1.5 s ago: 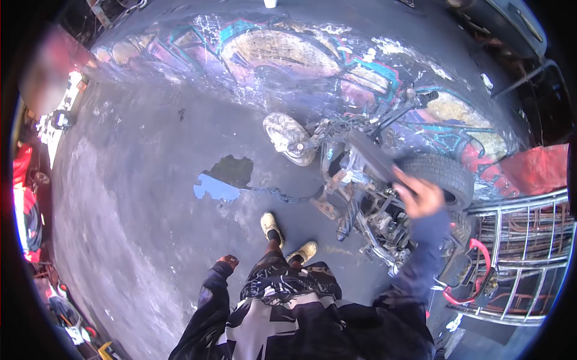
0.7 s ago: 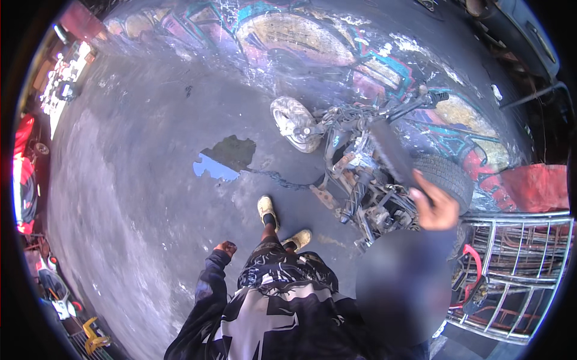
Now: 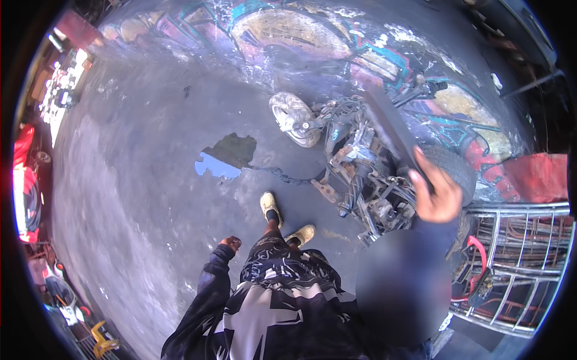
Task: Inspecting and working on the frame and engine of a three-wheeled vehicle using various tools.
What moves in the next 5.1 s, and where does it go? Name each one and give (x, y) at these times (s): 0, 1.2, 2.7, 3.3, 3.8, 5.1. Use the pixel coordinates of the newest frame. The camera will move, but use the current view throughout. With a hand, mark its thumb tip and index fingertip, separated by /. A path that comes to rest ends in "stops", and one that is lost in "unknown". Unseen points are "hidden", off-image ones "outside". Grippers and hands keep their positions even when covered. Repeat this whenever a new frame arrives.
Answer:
dark long-handled hand brush: (393, 131) (392, 174) (381, 221) (333, 303) (251, 316) outside
left hand: (240, 243)/(238, 242) (231, 248)/(231, 245) (226, 224)/(229, 225) (220, 239)/(224, 243) (286, 195)/(293, 196) (387, 165)/(385, 160)
right hand: (412, 173)/(415, 151) (411, 189)/(414, 178) (379, 239)/(387, 231) (319, 312)/(324, 314) (232, 312)/(238, 320) (211, 356)/(217, 357)

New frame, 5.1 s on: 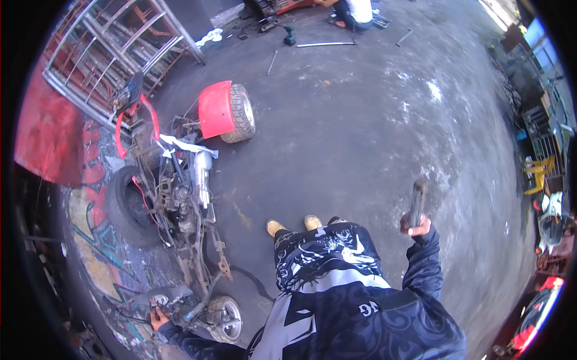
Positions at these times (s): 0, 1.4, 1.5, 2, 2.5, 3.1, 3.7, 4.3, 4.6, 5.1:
dark long-handled hand brush: (417, 203) (391, 197) (378, 195) (377, 198) (384, 215) (381, 222) (377, 217) (378, 221) (377, 219) (376, 215)
left hand: (156, 305)/(157, 306) (165, 302)/(167, 306) (165, 305)/(166, 308) (165, 302)/(165, 304) (169, 302)/(166, 303) (161, 304)/(165, 307) stops
right hand: (408, 234)/(405, 225) (363, 192)/(361, 194) (367, 185)/(362, 187) (385, 214)/(390, 209) (388, 232)/(393, 226) (384, 238)/(391, 235) (381, 232)/(389, 228) (381, 235)/(388, 233) (381, 233)/(388, 230) (380, 231)/(388, 227)

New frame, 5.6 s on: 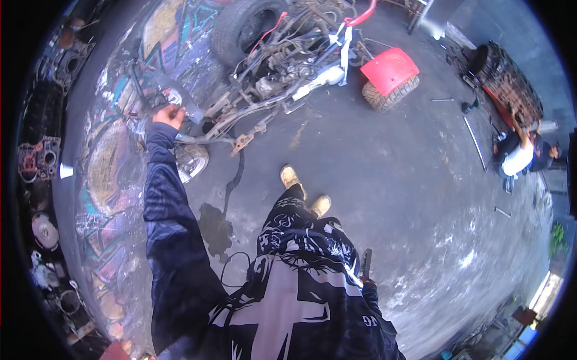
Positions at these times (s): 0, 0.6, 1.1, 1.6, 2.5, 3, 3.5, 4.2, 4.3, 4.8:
dark long-handled hand brush: (367, 265) (382, 197) outside (191, 36) (141, 62) (142, 53) (132, 57) (129, 31) (139, 52) (132, 60)
three-wheeler's black handlebar: (149, 110) (149, 110) (149, 110) (149, 109) (164, 109) stops
left hand: (181, 109)/(178, 110) (184, 113)/(179, 109) (34, 210)/(29, 204) (165, 154)/(158, 164) (186, 139)/(186, 150) (185, 138)/(184, 148) (186, 141)/(185, 148) (187, 147)/(186, 154) stops
right hand: (358, 277)/(362, 279) (378, 214)/(384, 217) (329, 6)/outside (197, 52)/(201, 50) (148, 60)/(157, 66) (149, 52)/(157, 62) (138, 57)/(144, 65) (137, 33)/(143, 43) (145, 52)/(150, 63) (135, 64)/(143, 72)

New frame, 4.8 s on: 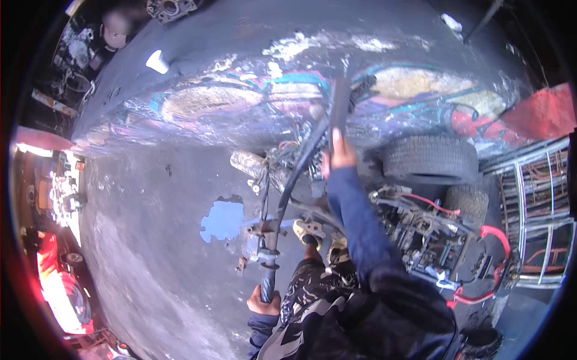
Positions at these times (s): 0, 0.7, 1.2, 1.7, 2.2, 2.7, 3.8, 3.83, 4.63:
dark long-handled hand brush: (339, 110) (390, 104) (387, 112) (369, 129) (360, 129) (356, 126) (321, 62) (319, 56) (290, 127)
three-wheeler's black handlebar: (298, 169) (297, 167) (297, 168) (293, 169) (295, 172) (293, 176) (286, 181) stops
right hand: (335, 131)/(330, 144) (382, 129)/(368, 136) (384, 140)/(368, 149) (371, 151)/(354, 159) (371, 155)/(361, 160) (366, 144)/(359, 156) (337, 82)/(341, 97) (337, 84)/(341, 98) (312, 145)/(319, 124)

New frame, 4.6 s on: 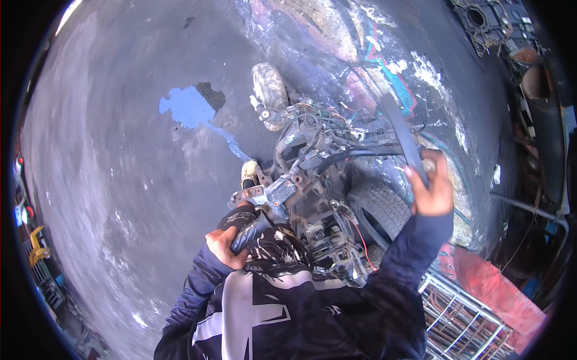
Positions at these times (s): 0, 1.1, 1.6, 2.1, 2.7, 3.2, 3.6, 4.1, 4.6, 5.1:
dark long-handled hand brush: (403, 137) (320, 193) (343, 142) (323, 139) (357, 156) (359, 174) (288, 192) (301, 200) (314, 227) (322, 214)
three-wheeler's black handlebar: (338, 157) (335, 163) (345, 151) (345, 150) (345, 148) (332, 153) (340, 157) (337, 166) (342, 172) (338, 178)
left hand: (240, 247)/(235, 242) (241, 243)/(238, 235) (238, 237)/(232, 228) (235, 234)/(227, 231) (234, 237)/(225, 234) (236, 235)/(228, 232) (237, 236)/(230, 232) (240, 241)/(235, 232) (243, 237)/(240, 225) (249, 238)/(246, 225)
right hand: (407, 168)/(420, 160) (330, 227)/(336, 206) (340, 180)/(348, 163) (324, 180)/(331, 161) (345, 194)/(349, 180) (348, 214)/(360, 200) (293, 224)/(301, 213) (295, 220)/(305, 214) (307, 244)/(316, 236) (316, 236)/(329, 226)

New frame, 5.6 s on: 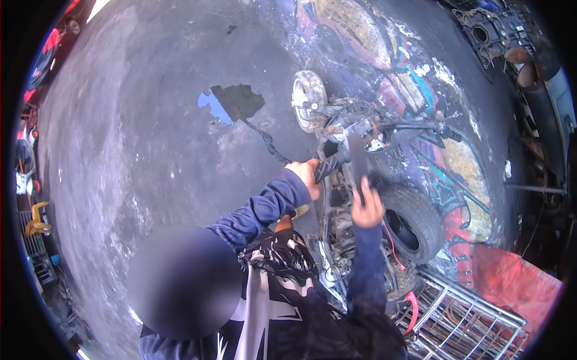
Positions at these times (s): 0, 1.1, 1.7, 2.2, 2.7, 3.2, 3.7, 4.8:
dark long-handled hand brush: (359, 162) (353, 113) (336, 294) (293, 327) (289, 322) (297, 326) (327, 342) hidden
three-wheeler's black handlebar: (389, 128) (385, 129) (382, 129) (387, 139) (381, 128) (406, 125) (388, 88) (390, 130)
left hand: (317, 183)/(312, 172) (319, 184)/(316, 171) (324, 181)/(320, 170) (322, 173)/(313, 152) (309, 151)/(303, 143) (319, 185)/(316, 176) (311, 151)/(303, 129) (301, 143)/(302, 131)
right hand: (360, 194)/(367, 184) (362, 153)/(369, 134) (328, 294)/(339, 291) (278, 330)/(285, 336) (275, 326)/(279, 329) (284, 330)/(287, 332) (317, 340)/(314, 345) (422, 211)/(414, 217)

